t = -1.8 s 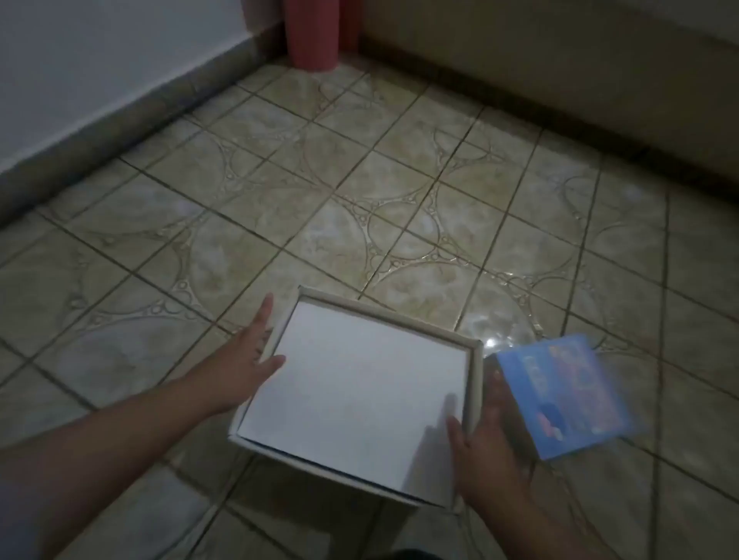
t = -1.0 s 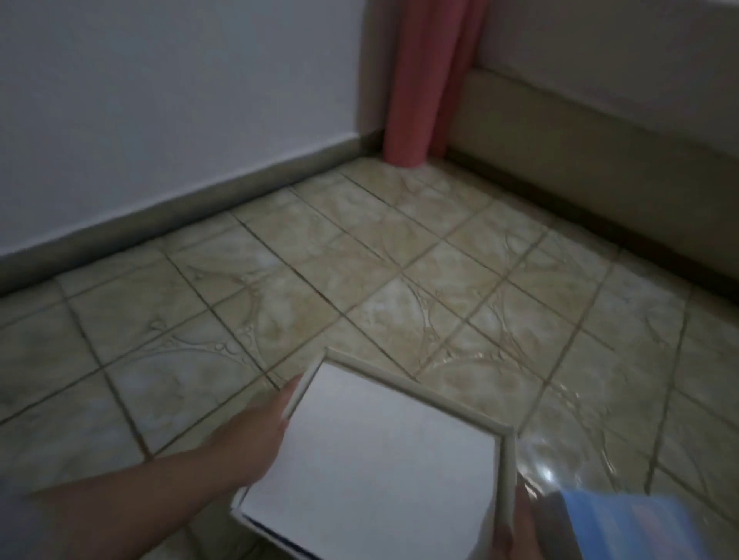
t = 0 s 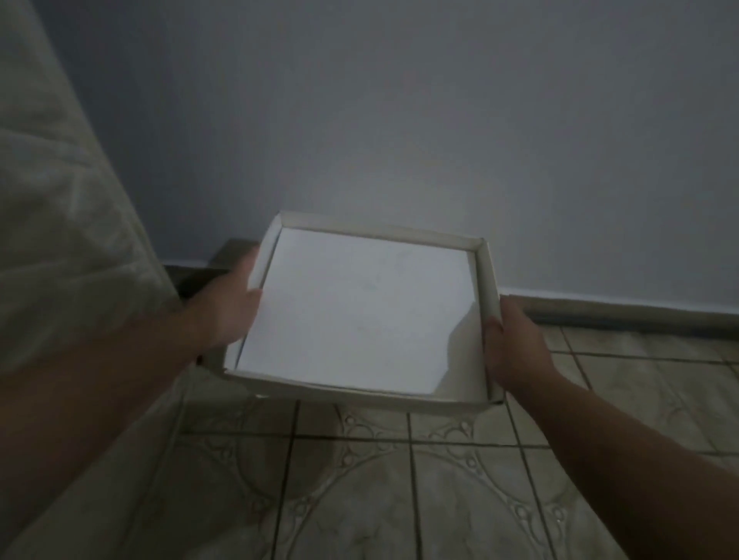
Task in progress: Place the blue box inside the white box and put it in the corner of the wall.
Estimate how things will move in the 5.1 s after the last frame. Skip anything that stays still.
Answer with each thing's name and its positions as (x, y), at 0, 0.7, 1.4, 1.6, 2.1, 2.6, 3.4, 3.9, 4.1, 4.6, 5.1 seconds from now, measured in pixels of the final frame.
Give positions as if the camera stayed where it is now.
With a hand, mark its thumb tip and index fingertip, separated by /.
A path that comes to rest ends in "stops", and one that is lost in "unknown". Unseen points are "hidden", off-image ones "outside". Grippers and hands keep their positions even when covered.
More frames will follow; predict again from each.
white cardboard box: (367, 312) (358, 352) hidden hidden hidden hidden hidden (353, 430) stops
blue printed box: hidden hidden hidden hidden hidden hidden hidden (595, 265) (415, 271) (357, 327) (356, 338)
left hand: (260, 286)/(257, 243) (268, 339)/(265, 305) outside outside unknown
right hand: (493, 316)/(487, 313) (443, 351)/(439, 346) unknown

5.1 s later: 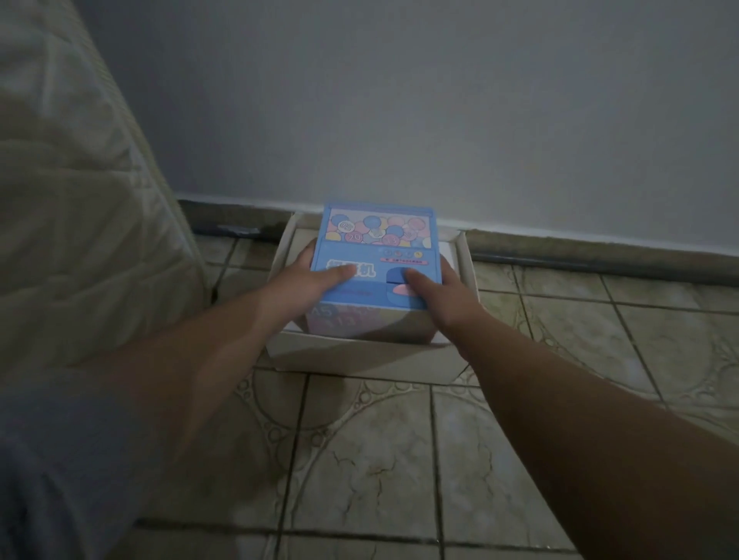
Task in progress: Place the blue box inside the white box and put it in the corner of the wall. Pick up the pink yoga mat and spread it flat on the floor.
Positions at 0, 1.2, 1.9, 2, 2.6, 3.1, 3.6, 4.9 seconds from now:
blue printed box: (375, 266) (440, 198) (440, 198) (440, 198) hidden hidden hidden hidden

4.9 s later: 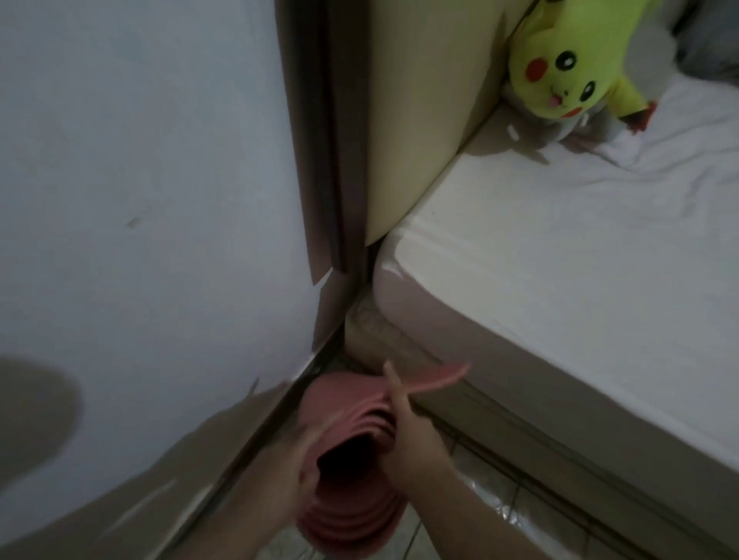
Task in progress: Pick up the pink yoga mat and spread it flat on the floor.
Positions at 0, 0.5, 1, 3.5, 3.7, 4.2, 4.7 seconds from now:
pink yoga mat: (352, 456) (422, 544) outside outside outside outside outside
right hand: (388, 448)/(382, 364) outside unknown

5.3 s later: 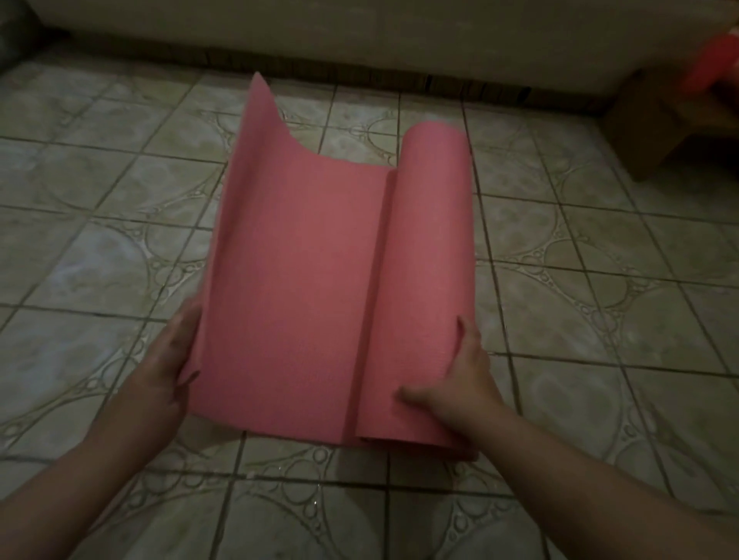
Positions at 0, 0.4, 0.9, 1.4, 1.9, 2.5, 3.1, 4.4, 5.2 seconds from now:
pink yoga mat: (341, 289) (331, 302) (322, 299) (325, 298) (282, 307) (314, 312) (330, 311) (337, 317) (313, 316)
left hand: (211, 354)/(202, 290) (171, 352)/(147, 275) (395, 360)/(378, 317) (391, 408)/(373, 332) (302, 413)/(290, 336) (324, 391)/(285, 346) (369, 402)/(332, 330) (366, 398)/(336, 333) (317, 418)/(300, 333)
right hand: (393, 394)/(461, 311) (430, 414)/(483, 317) (391, 363)/(448, 306) (437, 365)/(493, 295) (364, 372)/(419, 296) (468, 331)/(489, 303) (454, 371)/(513, 313) (482, 350)/(509, 331) (430, 363)/(472, 329)

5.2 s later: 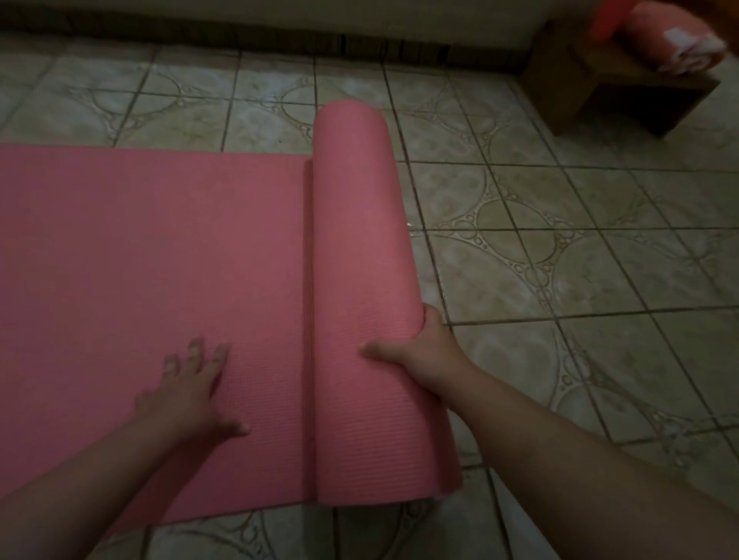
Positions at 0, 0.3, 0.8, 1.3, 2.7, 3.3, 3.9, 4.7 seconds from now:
pink yoga mat: (225, 318) (247, 318) (271, 314) (261, 314) (234, 316) (272, 320) (275, 319) (281, 322)
left hand: (251, 429)/(221, 338) (257, 421)/(230, 345) (326, 420)/(285, 340) (277, 434)/(243, 340) (287, 433)/(270, 335) (335, 398)/(313, 321) (333, 418)/(324, 330) (320, 391)/(303, 327)
right hand: (358, 350)/(406, 305) (454, 336)/(478, 295) (440, 359)/(484, 304) (421, 367)/(450, 310) (373, 344)/(413, 274) (438, 345)/(486, 285) (422, 349)/(484, 287) (488, 326)/(525, 298)

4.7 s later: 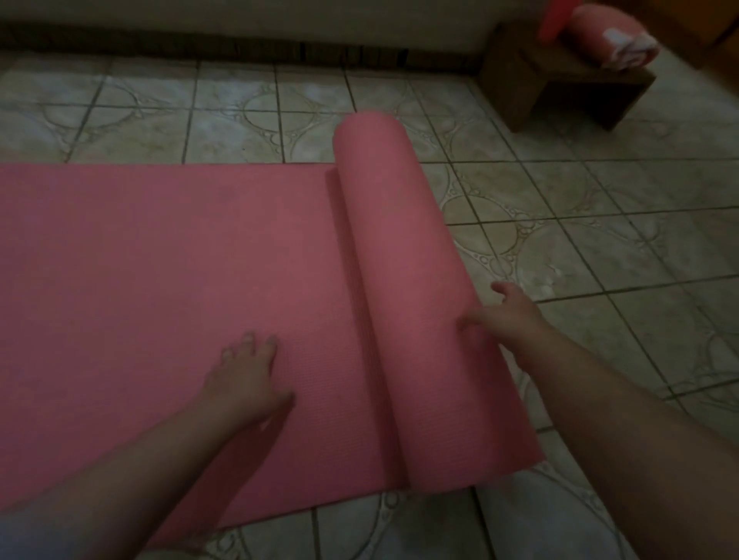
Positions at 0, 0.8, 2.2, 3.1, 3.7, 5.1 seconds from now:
pink yoga mat: (248, 327) (270, 322) (281, 316) (307, 321) (336, 317) (365, 299)
left hand: (293, 393)/(273, 331) (297, 422)/(292, 332) (334, 422)/(322, 333) (334, 422)/(322, 331) (333, 423)/(322, 331) (451, 377)/(440, 308)
right hand: (451, 315)/(487, 287) (440, 331)/(447, 304) (422, 337)/(447, 272) (420, 376)/(436, 303) (515, 342)/(568, 280) (553, 345)/(558, 290)

